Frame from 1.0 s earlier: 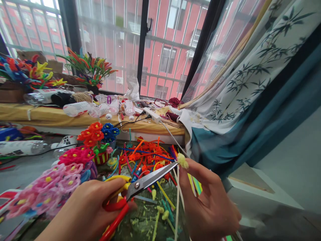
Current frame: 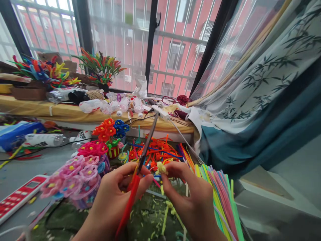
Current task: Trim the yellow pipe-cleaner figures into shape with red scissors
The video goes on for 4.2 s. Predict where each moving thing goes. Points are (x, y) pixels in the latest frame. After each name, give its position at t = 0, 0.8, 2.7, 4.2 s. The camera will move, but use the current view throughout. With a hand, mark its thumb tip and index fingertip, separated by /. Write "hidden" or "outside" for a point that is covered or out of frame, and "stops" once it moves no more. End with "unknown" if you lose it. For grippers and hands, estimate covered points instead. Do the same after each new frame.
red and yellow scissors: (140, 165) (145, 164) (150, 177) (150, 178)
yellow pipe-cleaner flower figure: (161, 168) (154, 173) (201, 159) (199, 159)
left hand: (158, 174)/(149, 181) (152, 174)/(145, 182) (139, 193)/(136, 194) (146, 194)/(135, 200)
right hand: (164, 177)/(163, 173) (156, 179)/(153, 177) (195, 165)/(205, 163) (195, 165)/(201, 165)

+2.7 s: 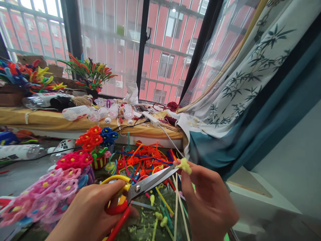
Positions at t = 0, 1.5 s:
left hand: (125, 208)/(122, 210) (132, 208)/(119, 216)

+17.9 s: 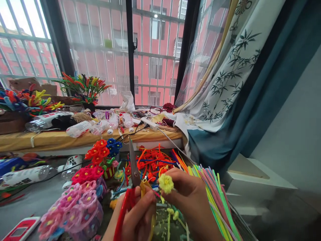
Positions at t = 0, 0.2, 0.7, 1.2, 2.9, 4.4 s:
red and yellow scissors: hidden (137, 182) (136, 187) (137, 186) (143, 186) (143, 180)
yellow pipe-cleaner flower figure: (166, 183) (172, 183) (165, 176) (167, 177) hidden hidden
yellow pipe-cleaner bud with stem: hidden hidden hidden hidden (177, 199) (152, 175)
right hand: (156, 194)/(160, 187) (161, 194)/(165, 187) (164, 191)/(160, 189) (159, 195)/(160, 188) (178, 194)/(178, 198) (147, 189)/(148, 192)

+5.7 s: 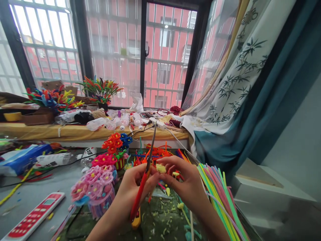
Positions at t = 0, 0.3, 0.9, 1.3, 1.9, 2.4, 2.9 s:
red and yellow scissors: (148, 165) (151, 166) (159, 169) (148, 165) (152, 169) (146, 162) (149, 165)
yellow pipe-cleaner bud with stem: (161, 169) (163, 171) (177, 158) (162, 168) (175, 160) (166, 166) (161, 166)
left hand: (169, 175)/(159, 183) (170, 178)/(159, 186) (167, 183)/(154, 189) (163, 170)/(153, 185) (169, 182)/(157, 190) (159, 168)/(152, 184) (165, 179)/(154, 183)
right hand: (157, 176)/(157, 165) (157, 174)/(154, 170) (177, 156)/(175, 151) (159, 169)/(158, 164) (175, 161)/(173, 153) (164, 167)/(162, 163) (160, 170)/(160, 166)

